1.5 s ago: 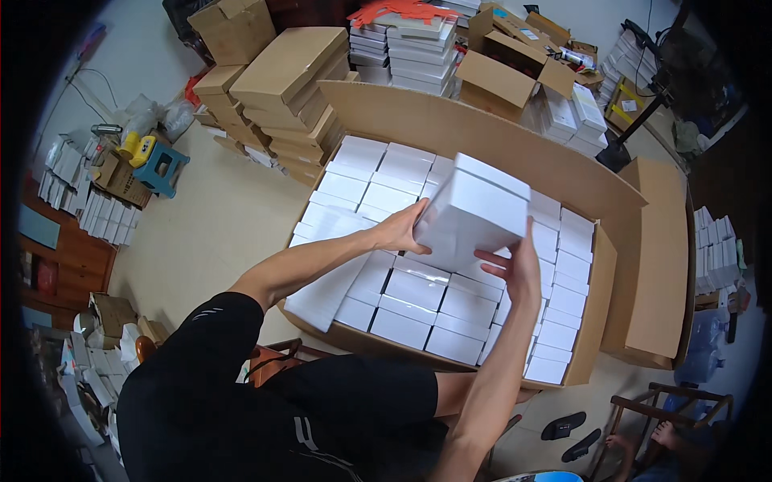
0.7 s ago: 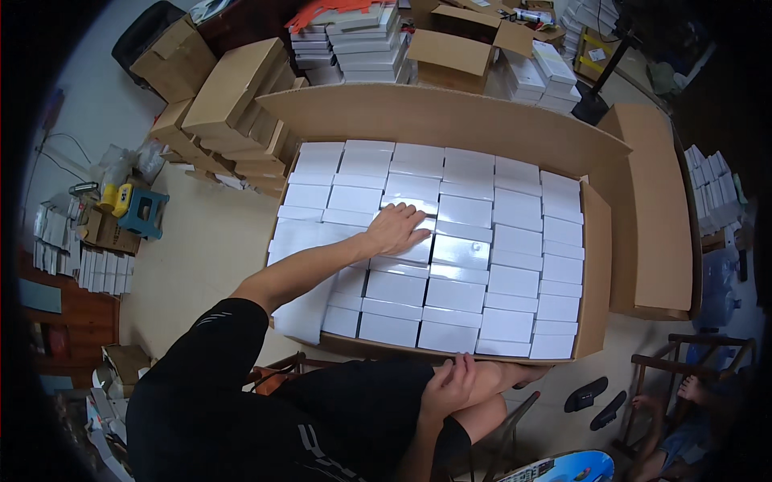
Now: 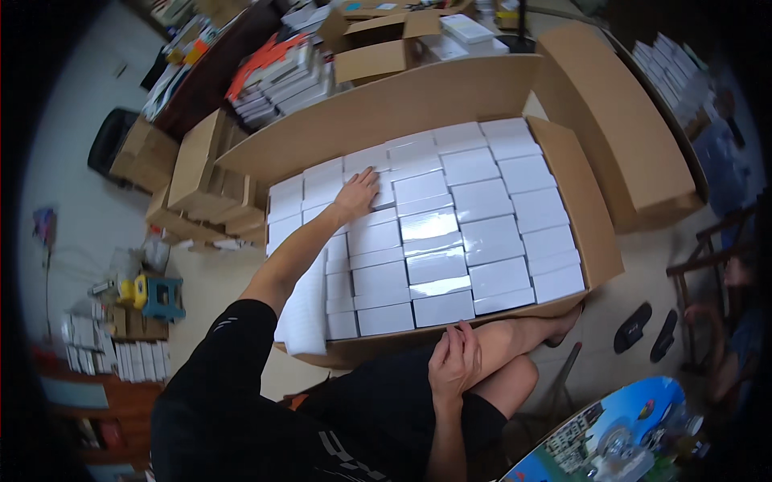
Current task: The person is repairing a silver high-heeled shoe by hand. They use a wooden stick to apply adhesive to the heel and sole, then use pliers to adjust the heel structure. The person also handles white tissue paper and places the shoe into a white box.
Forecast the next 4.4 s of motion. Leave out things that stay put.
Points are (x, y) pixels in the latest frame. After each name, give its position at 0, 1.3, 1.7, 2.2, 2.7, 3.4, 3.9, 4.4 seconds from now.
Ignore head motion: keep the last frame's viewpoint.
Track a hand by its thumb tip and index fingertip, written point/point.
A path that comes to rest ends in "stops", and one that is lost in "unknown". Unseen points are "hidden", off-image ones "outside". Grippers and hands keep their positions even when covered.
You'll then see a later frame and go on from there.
white shoebox: (373, 192) (540, 231) (520, 236) stops
white shoebox lid with green sticker: hidden (507, 217) (449, 207) stops
silver studded high-heeled shoe: hidden hidden (516, 217) (581, 299) (449, 370) (452, 391) (430, 428) (414, 420)
left hand: (369, 205)/(372, 192) (472, 286)/(449, 237) (446, 258)/(446, 289) (450, 271)/(456, 278) (456, 411)/(469, 389) (444, 382)/(469, 392) (393, 383)/(413, 386) (407, 404)/(398, 409)
right hand: (450, 334)/(452, 326) (509, 243)/(537, 234) (511, 242)/(524, 236) (558, 332)/(573, 310) (505, 413)/(506, 381) (491, 442)/(477, 440) (410, 448)/(411, 443) (427, 456)/(427, 453)

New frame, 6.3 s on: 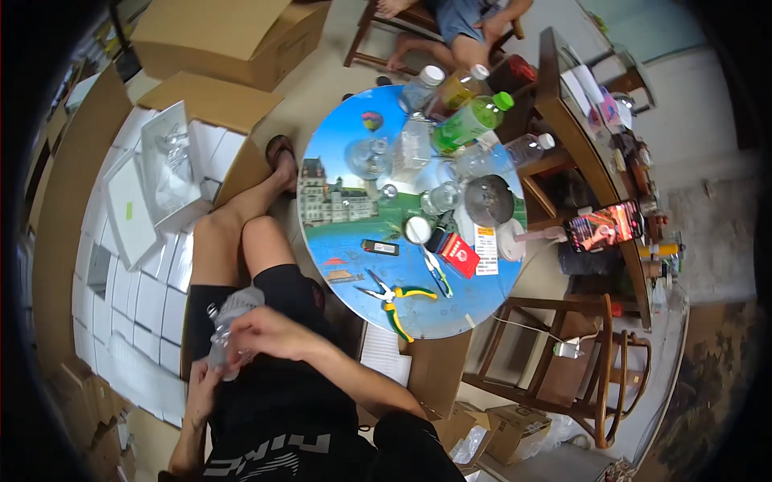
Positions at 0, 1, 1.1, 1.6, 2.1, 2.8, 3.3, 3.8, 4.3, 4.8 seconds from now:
silver studded high-heeled shoe: (232, 323) (224, 310) (224, 316) (228, 328) (222, 317) (226, 317) (266, 342) (279, 344) (281, 351) (281, 352)
wooden cotton swab: hidden hidden hidden hidden hidden hidden hidden (391, 251) (273, 311) (280, 322)
left hand: (220, 367)/(228, 363) (227, 323)/(220, 334) (221, 312)/(229, 334) (218, 306)/(227, 329) (206, 347)/(209, 322) (185, 320)/(192, 316) (207, 293)/(226, 306) (256, 303)/(262, 308) (261, 298)/(262, 308) (263, 300)/(264, 311)
right hand: (229, 343)/(228, 346) (247, 337)/(245, 303) (245, 344)/(250, 321) (280, 310)/(273, 300) (230, 366)/(214, 349) (430, 251)/(441, 235) (435, 243)/(439, 238) (393, 267)/(393, 263) (277, 311)/(278, 307) (285, 321)/(285, 317)

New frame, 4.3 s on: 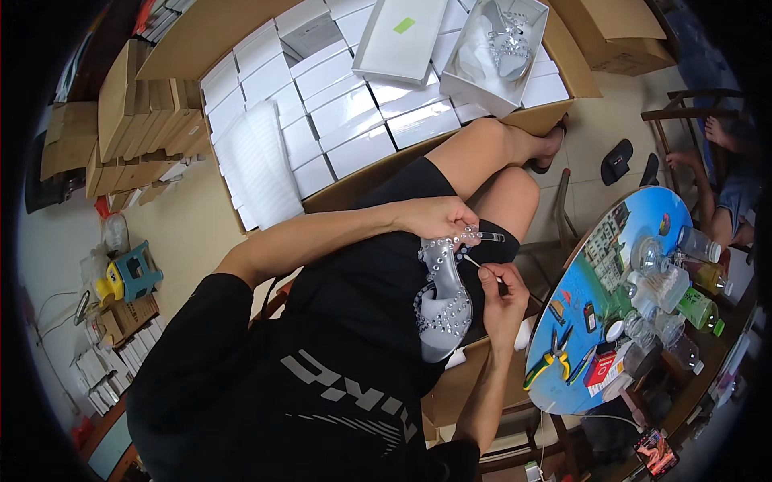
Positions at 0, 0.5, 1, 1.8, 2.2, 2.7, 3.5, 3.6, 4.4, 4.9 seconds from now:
silver studded high-heeled shoe: (444, 296) (443, 297) (443, 294) (448, 286) (452, 288) (452, 294) (450, 294) (450, 296) (469, 284) (445, 288)
wooden cotton swab: (478, 265) (471, 278) (468, 272) (648, 341) (655, 352) (658, 359) (477, 272) (481, 273) (542, 301) (501, 300)
left hand: (479, 243)/(466, 247) (478, 247)/(465, 252) (469, 242)/(466, 247) (473, 240)/(472, 243) (471, 241)/(460, 240) (481, 245)/(469, 244) (480, 251)/(467, 249) (479, 251)/(467, 250) (468, 268)/(473, 256) (402, 301)/(450, 255)
right hand: (482, 270)/(485, 267) (478, 283)/(481, 279) (478, 280)/(480, 277) (649, 345)/(650, 348) (657, 359)/(654, 361) (650, 364)/(651, 362) (482, 272)/(482, 274) (482, 272)/(483, 273) (538, 304)/(535, 305) (503, 308)/(494, 304)

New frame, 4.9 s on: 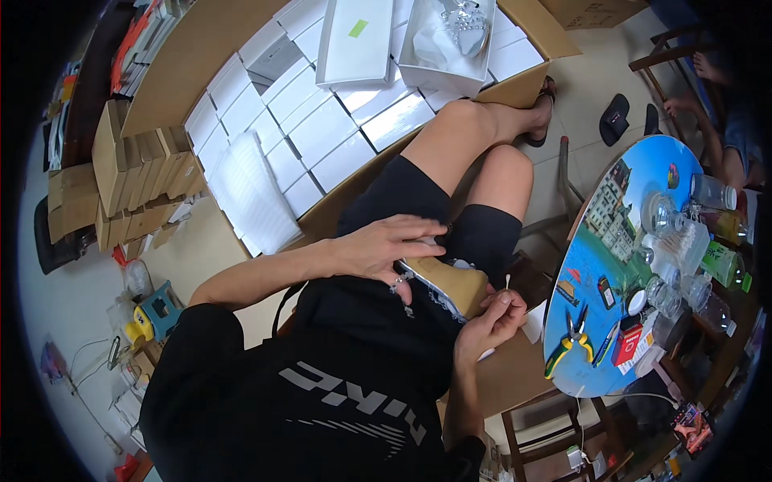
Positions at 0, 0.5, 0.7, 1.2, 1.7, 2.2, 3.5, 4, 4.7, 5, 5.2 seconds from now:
silver studded high-heeled shoe: (444, 284) (463, 237) (462, 238) (462, 238) (463, 240) (476, 235) (431, 293) (437, 293) (444, 296) stops
wooden cotton swab: (507, 288) (478, 292) (466, 291) (460, 290) (467, 288) (472, 295) (450, 261) (459, 275) (462, 271) (464, 273) (466, 281)
left hand: (402, 304)/(443, 250) (418, 302)/(452, 261) (419, 303)/(449, 260) (417, 304)/(450, 264) (415, 305)/(452, 265) (421, 306)/(457, 265) (446, 229)/(448, 250) (451, 226)/(453, 248) (459, 230)/(456, 250) stops
right hand: (509, 296)/(500, 294) (482, 296)/(485, 296) (463, 298)/(470, 295) (454, 291)/(458, 286) (463, 293)/(468, 291) (471, 301)/(479, 299) (454, 267)/(456, 259) (462, 277)/(465, 271) (470, 280)/(473, 272) stops

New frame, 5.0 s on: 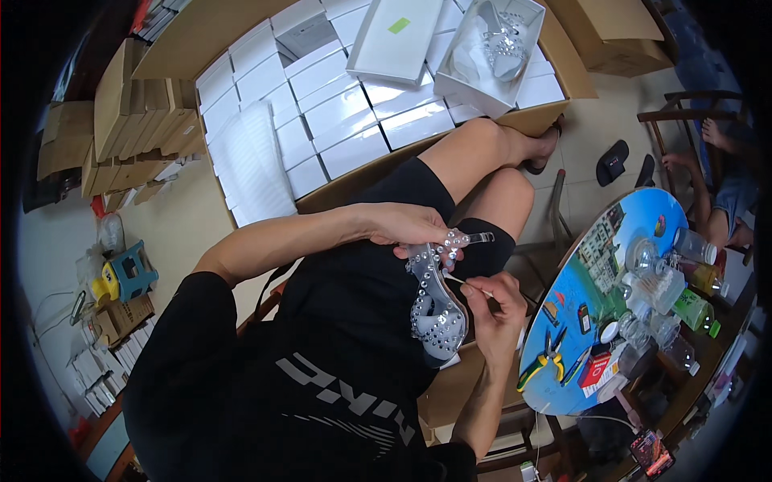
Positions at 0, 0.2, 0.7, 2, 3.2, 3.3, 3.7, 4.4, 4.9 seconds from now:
silver studded high-heeled shoe: (437, 301) (437, 303) (439, 305) (453, 257) (473, 252) (467, 249) (468, 221) (444, 184) (454, 209)
wooden cotton swab: (462, 282) (462, 289) (463, 288) (644, 342) hidden hidden hidden hidden hidden
left hand: (463, 243)/(454, 261) (463, 243)/(456, 262) (464, 245)/(457, 262) (415, 212)/(422, 223) (431, 282)/(434, 274) (433, 274)/(434, 270) (411, 255)/(424, 240) (386, 221)/(400, 201) (398, 248)/(405, 232)
right hand: (464, 290)/(471, 283) (466, 294)/(472, 288) (465, 293)/(471, 287) (643, 350)/(642, 350) (450, 285)/(450, 287) (445, 286)/(448, 292) (470, 328)/(473, 327) (489, 324)/(496, 312) (480, 281)/(510, 272)

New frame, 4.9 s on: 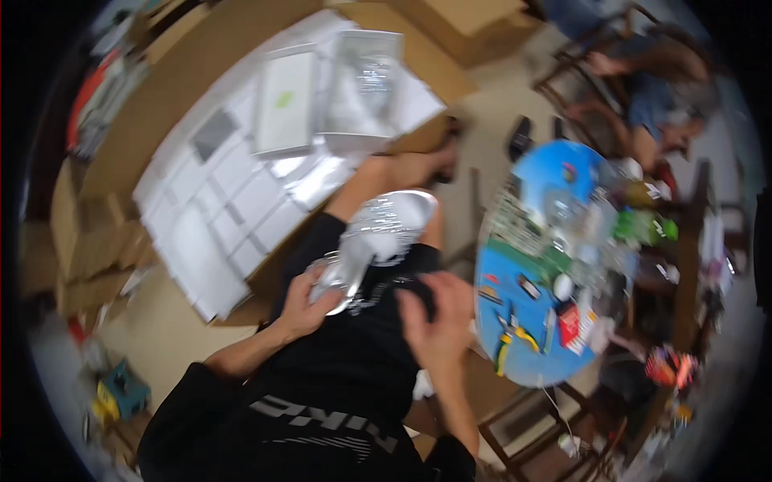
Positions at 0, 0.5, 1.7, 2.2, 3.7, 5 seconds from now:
silver studded high-heeled shoe: (372, 243) (361, 239) (372, 256) (388, 215) (335, 213) (356, 218)
small white wiping pad: hidden (436, 242) (418, 220) (397, 271) (359, 178) hidden
left hand: (337, 292)/(338, 278) (336, 286)/(335, 264) (353, 290)/(363, 263) (335, 255)/(352, 249) (315, 256)/(306, 234) (344, 253)/(339, 231)
right hand: (409, 293)/(430, 276) (440, 268)/(449, 237) (417, 252)/(408, 230) (416, 284)/(407, 267) (355, 200)/(362, 190) (392, 160)/(403, 134)

